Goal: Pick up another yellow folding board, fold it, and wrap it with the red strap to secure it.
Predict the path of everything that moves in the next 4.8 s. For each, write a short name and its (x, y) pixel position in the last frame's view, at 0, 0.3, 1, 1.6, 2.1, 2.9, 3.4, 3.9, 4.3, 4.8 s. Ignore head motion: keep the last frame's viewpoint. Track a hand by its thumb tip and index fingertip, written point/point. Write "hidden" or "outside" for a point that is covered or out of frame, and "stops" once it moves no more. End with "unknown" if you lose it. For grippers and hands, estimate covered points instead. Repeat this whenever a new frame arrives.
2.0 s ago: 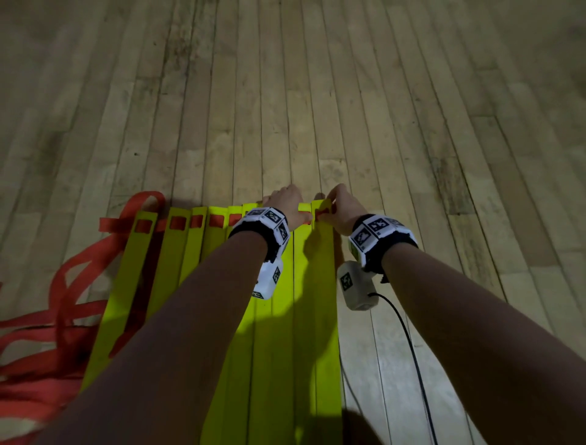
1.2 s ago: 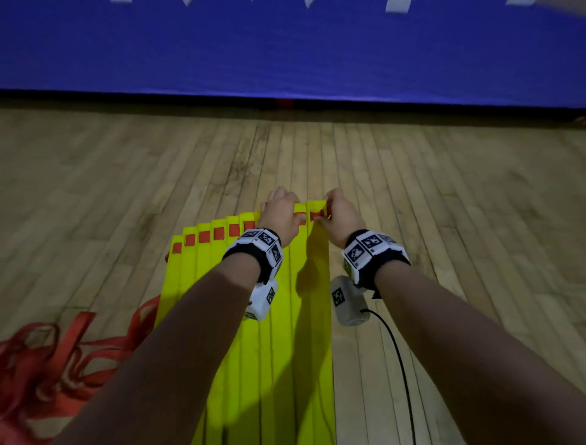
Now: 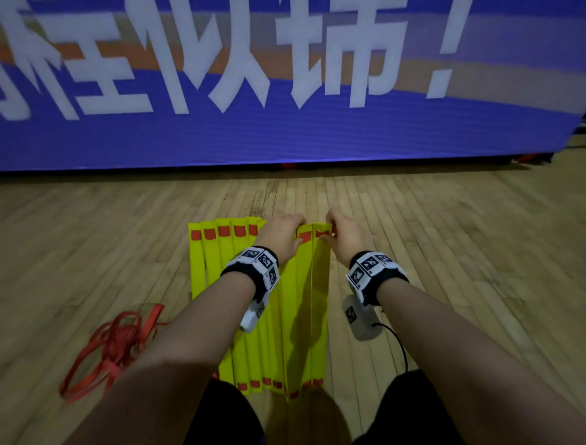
yellow slatted folding board: (275, 312) (278, 315) (290, 313) (281, 309) (289, 305) (292, 299) (293, 300) (293, 301) (286, 306) (286, 305)
left hand: (304, 236)/(303, 223) (301, 230)/(300, 223) (311, 237)/(305, 234) (314, 246)/(312, 235) (323, 234)/(319, 223) (323, 230)/(316, 237) (317, 231)/(314, 234) (318, 229)/(313, 229) (307, 242)/(312, 229) (309, 238)/(310, 230)
right hand: (321, 233)/(327, 227) (324, 227)/(331, 224) (325, 240)/(329, 241) (321, 239)/(323, 228) (330, 236)/(320, 235) (335, 232)/(324, 231) (344, 228)/(333, 231) (322, 235)/(325, 230) (328, 230)/(335, 234) (317, 239)/(323, 245)

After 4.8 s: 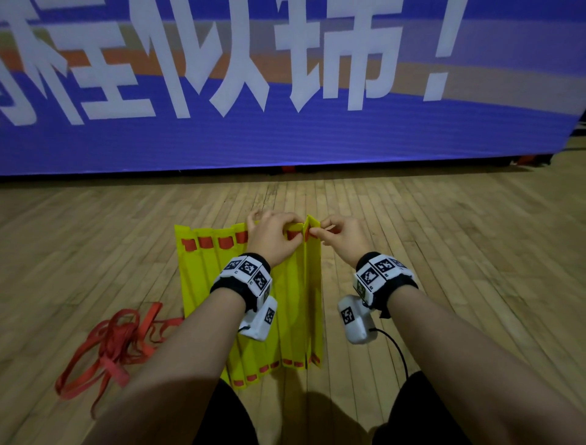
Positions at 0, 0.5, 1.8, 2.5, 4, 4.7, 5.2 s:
yellow slatted folding board: (279, 294) (279, 295) (267, 308) (268, 307) (264, 309) stops
left hand: (301, 228)/(302, 220) (308, 228)/(302, 221) (287, 228)/(279, 222) (295, 238)/(295, 230) (281, 238)/(273, 237) (281, 239)/(282, 230) (277, 239)/(275, 231)
right hand: (310, 229)/(315, 233) (300, 230)/(307, 238) (306, 227)/(316, 235) (292, 229)/(303, 240) (293, 228)/(302, 232) (282, 224)/(293, 235) (287, 228)/(297, 239)

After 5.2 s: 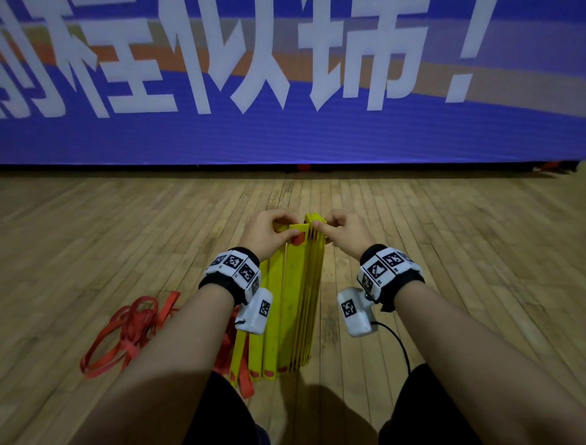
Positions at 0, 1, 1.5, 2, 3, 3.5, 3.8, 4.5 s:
left hand: (302, 232)/(301, 225) (274, 226)/(273, 220) (269, 225)/(278, 217) (280, 231)/(279, 226) (277, 227)/(277, 221) (275, 230)/(275, 222) (273, 232)/(277, 225) (281, 239)/(286, 232)
right hand: (312, 222)/(322, 233) (313, 219)/(323, 215) (314, 217)/(319, 210) (310, 220)/(306, 206) (298, 228)/(301, 210) (297, 226)/(301, 213) (302, 225)/(305, 210) (287, 220)/(299, 217)

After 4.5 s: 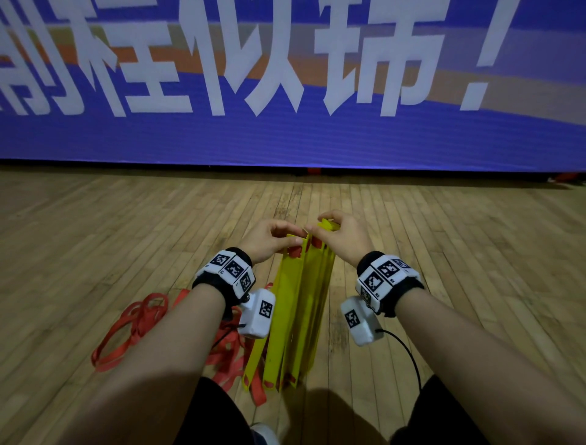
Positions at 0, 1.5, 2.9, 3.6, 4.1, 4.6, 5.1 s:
long red strap: (142, 323) (142, 323) (220, 355) (227, 355) (250, 350) stops
left hand: (299, 241)/(304, 235) (280, 235)/(280, 219) (280, 248)/(282, 237) (293, 253)/(284, 250) (285, 248)/(283, 247) (290, 252)/(287, 251) (289, 256)/(289, 253)
right hand: (306, 223)/(316, 220) (303, 235)/(301, 216) (316, 229)/(321, 209) (287, 240)/(319, 206) (299, 236)/(320, 211) (307, 234)/(320, 215) (297, 241)/(312, 217)

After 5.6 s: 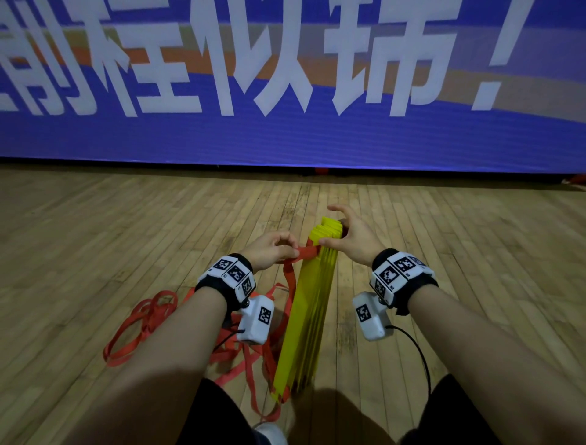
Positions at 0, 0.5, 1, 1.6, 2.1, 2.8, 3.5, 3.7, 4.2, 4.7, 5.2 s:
yellow slatted folding board: (308, 307) (310, 306) (309, 307) (310, 306) (323, 296) stops
long red strap: (261, 350) (263, 351) (264, 354) (260, 360) (289, 344) (301, 337) (306, 333) (307, 333) (308, 334) (309, 334) (307, 329)
left hand: (297, 251)/(298, 251) (298, 250)/(298, 249) (320, 261)/(308, 256) (317, 254)/(304, 253) (316, 248)/(306, 247) (317, 239)/(315, 222) (319, 237)/(316, 221) (319, 241)/(315, 223) (314, 241)/(309, 228) (324, 235)/(317, 225) (320, 235)/(319, 216)
right hand: (316, 241)/(325, 208) (316, 241)/(319, 214) (311, 243)/(316, 217) (312, 237)/(319, 214) (320, 231)/(319, 213) (326, 232)/(323, 216) (326, 236)/(321, 218) (329, 235)/(323, 220) (326, 235)/(324, 218) (323, 239)/(340, 233) (333, 239)/(335, 241)

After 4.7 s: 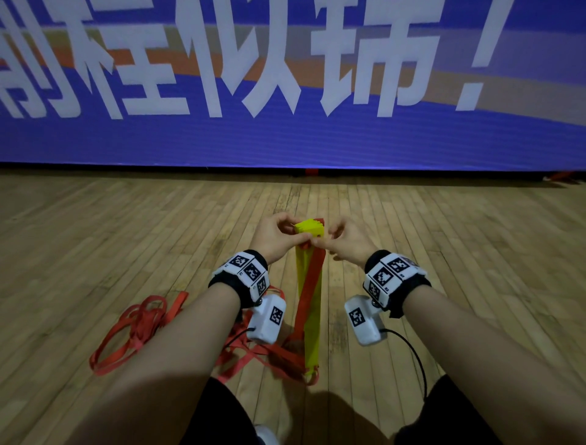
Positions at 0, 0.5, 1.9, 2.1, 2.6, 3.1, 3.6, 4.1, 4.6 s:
yellow slatted folding board: (310, 298) (310, 298) (307, 299) (307, 299) (313, 293) (313, 282) (316, 274) (319, 273) (320, 272)
long red strap: (298, 335) (296, 330) (301, 333) (305, 333) (310, 332) (311, 322) (316, 313) (319, 312) (324, 310)
left hand: (311, 235)/(304, 225) (307, 235)/(305, 216) (316, 238)/(317, 230) (315, 238)/(316, 229) (309, 255)/(302, 220) (314, 263)/(315, 240) (315, 246)/(312, 242) (322, 248)/(321, 238) (327, 248)/(326, 233)
right hand: (310, 239)/(327, 234) (320, 239)/(322, 241) (324, 236)/(321, 237) (324, 235)/(322, 237) (324, 234)/(323, 235) (329, 225)/(327, 226) (335, 217)/(334, 217) stops

